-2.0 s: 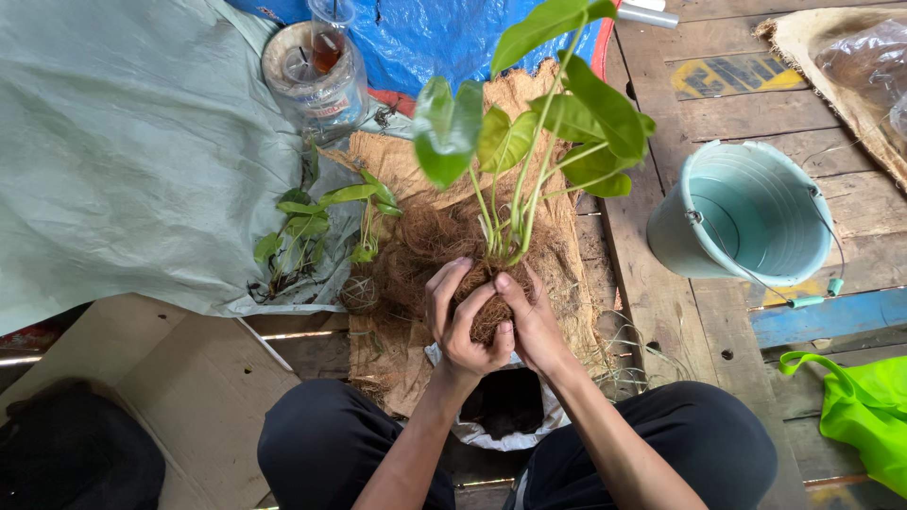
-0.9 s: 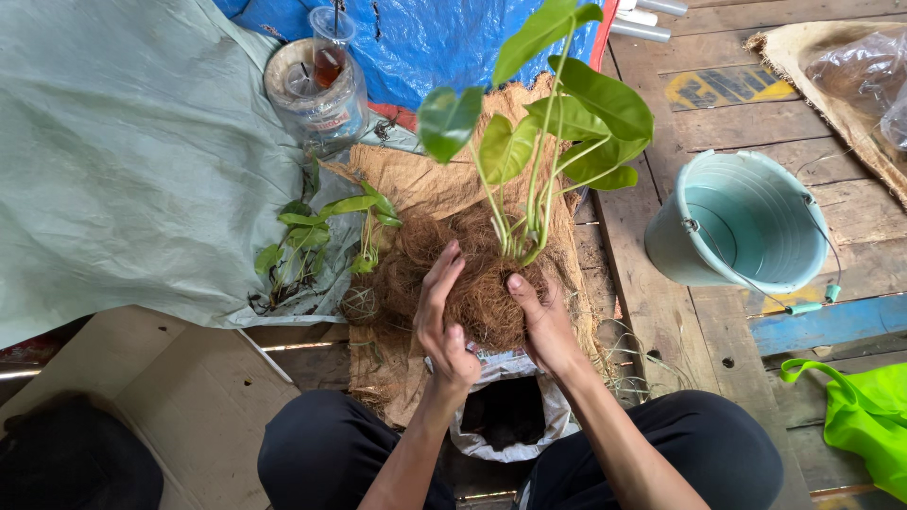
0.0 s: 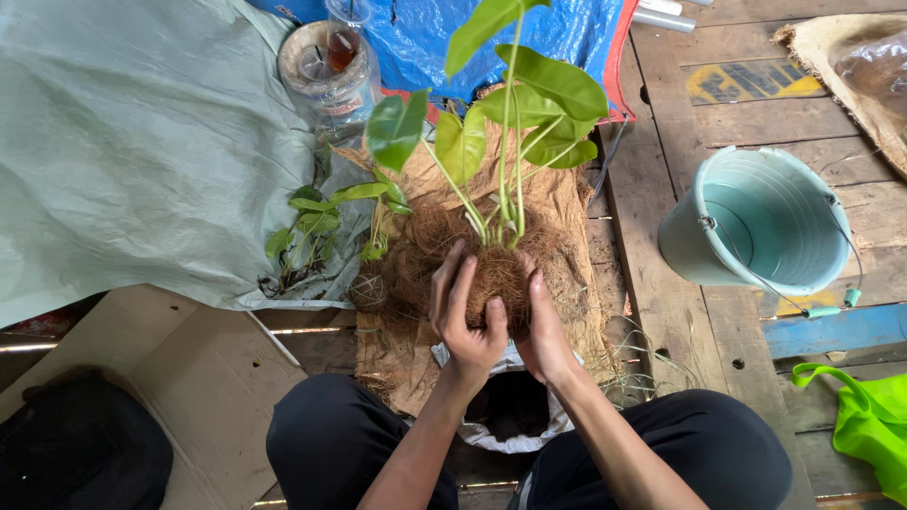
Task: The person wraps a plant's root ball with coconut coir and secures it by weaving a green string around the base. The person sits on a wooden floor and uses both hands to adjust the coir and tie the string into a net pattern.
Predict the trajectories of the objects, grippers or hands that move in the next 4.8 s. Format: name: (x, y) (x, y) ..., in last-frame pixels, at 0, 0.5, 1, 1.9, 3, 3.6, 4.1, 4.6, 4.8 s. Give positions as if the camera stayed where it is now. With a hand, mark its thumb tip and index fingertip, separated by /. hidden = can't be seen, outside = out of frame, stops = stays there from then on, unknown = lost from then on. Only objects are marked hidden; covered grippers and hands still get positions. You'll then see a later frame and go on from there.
leafy plant with coir-wrapped root ball: (497, 283) (505, 283) (486, 284) (470, 269) (489, 239) (437, 244) (442, 248) (447, 242) (444, 236)
pale green string: hidden hidden hidden hidden hidden (613, 280) (598, 264) (476, 195) (476, 197)
left hand: (494, 292)/(470, 254) (472, 322)/(479, 249) (454, 265)/(475, 247) (469, 269)/(460, 243) (487, 248)/(449, 231) (431, 249)/(422, 216) (433, 255)/(410, 233) (432, 244)/(420, 217) (427, 226)/(420, 207)
right hand: (538, 276)/(499, 251) (531, 258)/(556, 253) (479, 281)/(488, 246) (485, 267)/(484, 237) (539, 247)/(524, 204) (536, 250)/(531, 238) (529, 225)/(530, 220) (500, 199)/(493, 188) (485, 205)/(477, 191)

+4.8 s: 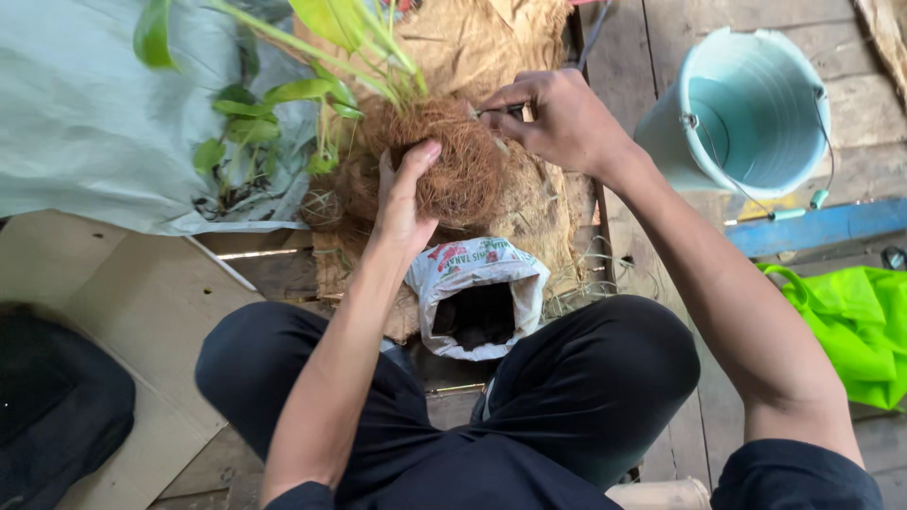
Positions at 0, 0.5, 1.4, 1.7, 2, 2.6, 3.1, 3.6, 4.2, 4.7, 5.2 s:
leafy plant with coir-wrapped root ball: (446, 160) (442, 177) (466, 230) (426, 223) (431, 231) (448, 229) (471, 233) (468, 225) (472, 211) (483, 197) (485, 196)
pale green string: (485, 113) (492, 128) (504, 198) (503, 190) (510, 177) (508, 193) (522, 193) (514, 177) (467, 219) (490, 234) (494, 239)
left hand: (428, 147)/(419, 128) (425, 161)/(422, 146) (452, 222)/(459, 206) (398, 213)/(415, 202) (415, 223)/(414, 211) (431, 219)/(442, 209) (455, 222)/(470, 215) (445, 216)/(465, 205) (441, 221)/(448, 192) (476, 225)/(436, 202) (496, 228)/(445, 180)
right hand: (494, 123)/(485, 107) (503, 123)/(506, 124) (512, 198)/(514, 187) (550, 198)/(554, 195) (552, 181)/(554, 173) (529, 184)/(537, 202) (582, 132)/(567, 152) (542, 184)/(528, 180) (488, 220)/(486, 218) (518, 227)/(516, 226) (504, 237)/(507, 226)

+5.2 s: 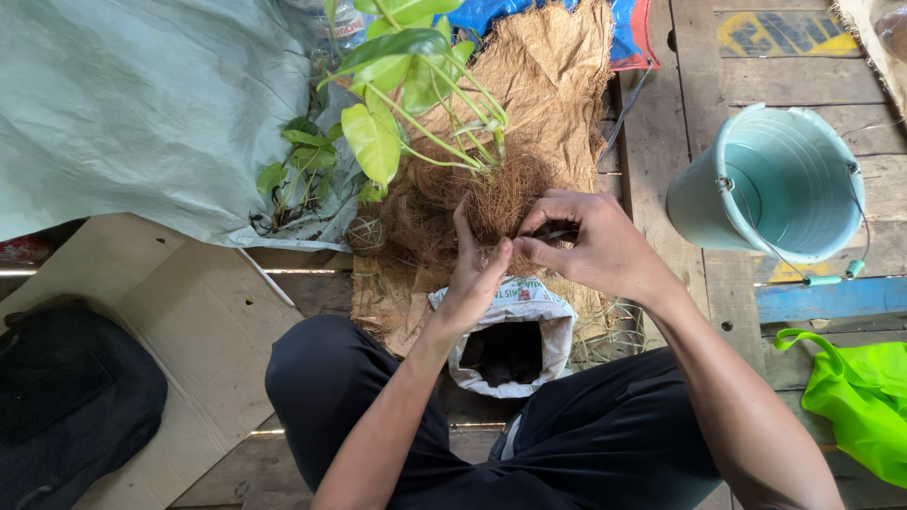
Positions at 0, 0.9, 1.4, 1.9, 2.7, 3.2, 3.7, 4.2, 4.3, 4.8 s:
leafy plant with coir-wrapped root ball: (503, 205) (502, 197) (506, 202) (518, 223) (521, 241) (494, 227) (437, 186) (443, 188) (448, 190) (492, 216)
pale green string: (510, 248) (523, 214) (528, 220) (544, 245) (555, 249) (518, 232) (451, 177) (455, 179) (462, 181) (531, 236)
left hand: (513, 238)/(464, 188) (482, 227)/(451, 201) (500, 231)/(459, 197) (526, 285)/(518, 224) (525, 296)/(518, 246) (501, 282)/(490, 238) (447, 214)/(438, 190) (454, 211)/(440, 194) (462, 214)/(444, 212) (518, 265)/(507, 229)
right hand: (522, 246)/(525, 236) (549, 200)/(565, 170) (552, 194)/(574, 228) (566, 213)/(581, 236) (580, 209)/(593, 185) (524, 222)/(521, 201) (504, 237)/(508, 241) (528, 251)/(529, 243) (532, 256)/(533, 245) (540, 239)/(547, 228)

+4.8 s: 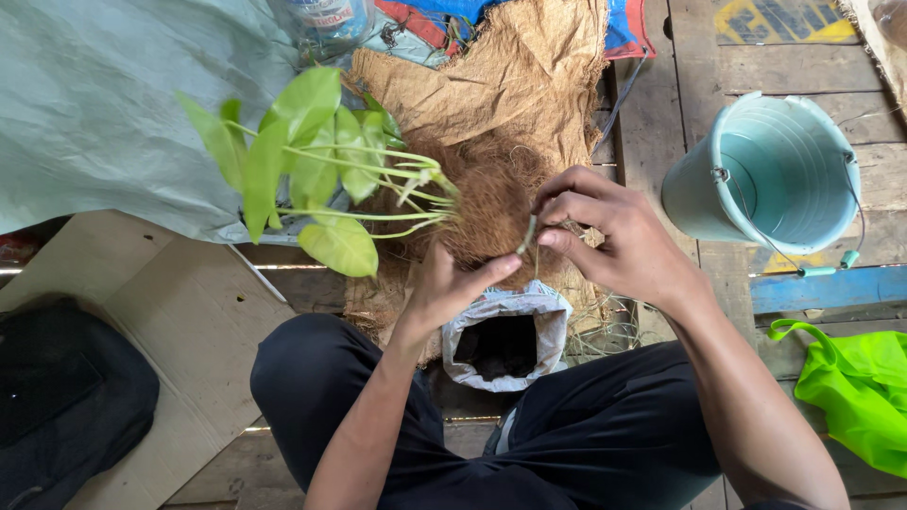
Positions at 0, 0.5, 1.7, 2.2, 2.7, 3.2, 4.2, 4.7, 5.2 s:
leafy plant with coir-wrapped root ball: (489, 215) (499, 229) (524, 286) (522, 283) (515, 270) (477, 235) (448, 210) (457, 211) (474, 205)
pale green string: (529, 237) (536, 263) (539, 302) (533, 296) (526, 287) (491, 245) (463, 198) (480, 203) (493, 190)
left hand: (515, 266)/(504, 229) (525, 280)/(518, 240) (527, 327)/(534, 261) (524, 331)/(531, 264) (522, 308)/(514, 219) (480, 267)/(475, 204) (464, 213)/(462, 212) (483, 236)/(471, 267) (505, 239)/(438, 193)
right hand: (537, 241)/(545, 229) (526, 242)/(535, 229) (540, 249)/(546, 232) (529, 232)/(534, 223) (515, 226)/(518, 225) (521, 233)/(501, 218) (542, 210)/(530, 204) (512, 207)/(522, 215) (494, 210)/(517, 221)

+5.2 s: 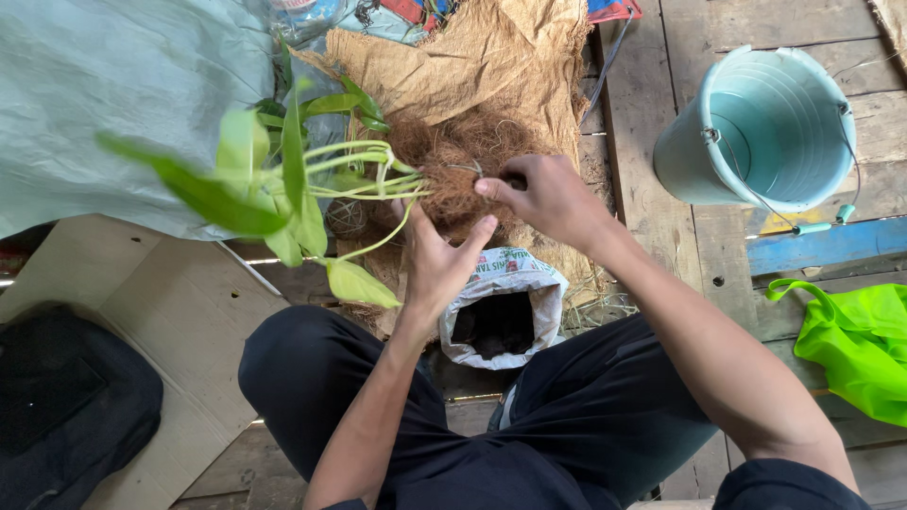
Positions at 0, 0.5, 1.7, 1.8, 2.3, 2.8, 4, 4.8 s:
leafy plant with coir-wrapped root ball: (456, 187) (457, 208) (451, 221) (445, 223) (458, 240) (472, 238) (416, 196) (404, 195)
pale green string: (475, 170) hidden (502, 233) (498, 233) (504, 217) (513, 196) (440, 215) (431, 226)
left hand: (491, 220)/(419, 177) (487, 237)/(452, 178) (419, 246)/(449, 211) (401, 243)/(440, 223) (418, 261)/(449, 233) (459, 259)/(450, 189) (418, 203)/(371, 197) (435, 228)/(385, 197)
right hand: (477, 191)/(503, 200) (522, 183)/(541, 208) (491, 206)/(502, 229) (497, 215)/(503, 236) (509, 210)/(520, 193) (520, 193)/(542, 182) (472, 248)/(488, 249) (458, 247)/(457, 266)

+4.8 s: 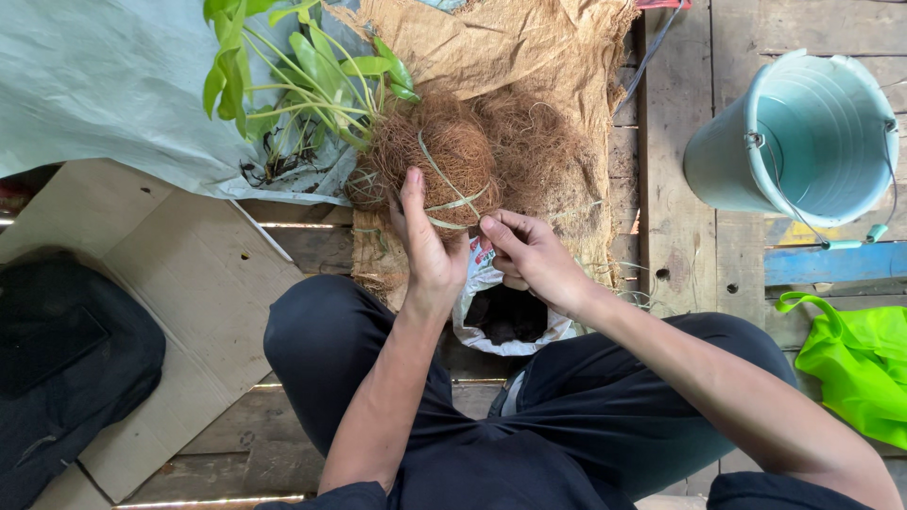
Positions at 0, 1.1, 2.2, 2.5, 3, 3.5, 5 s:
leafy plant with coir-wrapped root ball: (437, 163) (454, 148) (484, 173) (466, 184) (481, 220) (489, 233) (514, 222)
pale green string: (461, 198) (475, 168) (530, 157) (485, 185) (489, 232) (512, 248) (535, 207)
left hand: (465, 201)/(416, 162) (427, 172)/(430, 147) (462, 220)/(427, 182) (429, 189)/(460, 194) (427, 216)/(470, 206) (456, 235)/(470, 231) (528, 231)/(502, 173)
right hand: (487, 223)/(482, 243) (498, 204)/(494, 225) (543, 210)/(546, 155) (515, 236)/(515, 182) (550, 236)/(553, 220) (570, 191)/(579, 178) (565, 178)/(569, 175)

